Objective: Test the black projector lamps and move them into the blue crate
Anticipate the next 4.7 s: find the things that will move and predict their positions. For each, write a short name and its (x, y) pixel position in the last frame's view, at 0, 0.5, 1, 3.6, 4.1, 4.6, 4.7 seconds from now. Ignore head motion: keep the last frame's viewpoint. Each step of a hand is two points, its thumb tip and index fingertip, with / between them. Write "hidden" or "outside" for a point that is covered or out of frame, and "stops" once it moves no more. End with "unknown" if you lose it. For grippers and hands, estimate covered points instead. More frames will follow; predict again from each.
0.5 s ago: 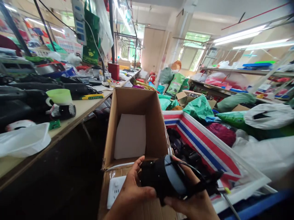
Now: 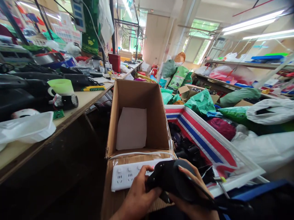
black projector lamp: (174, 179) (165, 167) (162, 162) (173, 163) (172, 162) (161, 158) (158, 158)
left hand: (160, 187)/(154, 173) (157, 184)/(156, 176) (151, 175)/(149, 165) (155, 180)/(158, 168) (156, 180)/(158, 167) (149, 172)/(150, 161) (147, 172)/(149, 162)
right hand: (171, 191)/(178, 168) (181, 181)/(179, 172) (181, 177)/(182, 181) unknown

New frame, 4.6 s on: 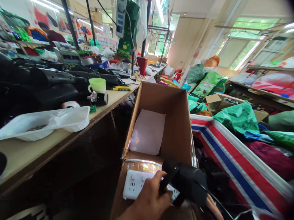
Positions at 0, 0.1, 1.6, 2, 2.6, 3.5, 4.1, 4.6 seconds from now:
black projector lamp: (185, 180) (181, 179) outside outside outside outside outside outside
left hand: (171, 195)/(171, 180) (168, 194)/(170, 181) outside/(203, 197) outside/(198, 201) outside outside outside outside
right hand: (197, 189)/(196, 184) (192, 191)/(194, 190) outside unknown

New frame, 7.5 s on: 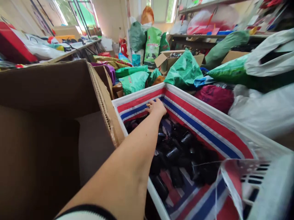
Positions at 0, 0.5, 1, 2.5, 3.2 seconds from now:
left hand: (163, 108)/(157, 101) (129, 116)/(125, 111) (127, 113)/(120, 107) (127, 116)/(122, 114) (126, 117)/(122, 115)

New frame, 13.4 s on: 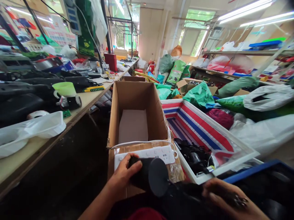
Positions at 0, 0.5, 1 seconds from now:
black projector lamp: (149, 175) (161, 184) (163, 171)
left hand: (140, 160)/(138, 158) (154, 189)/(149, 169) (149, 173)/(145, 173)

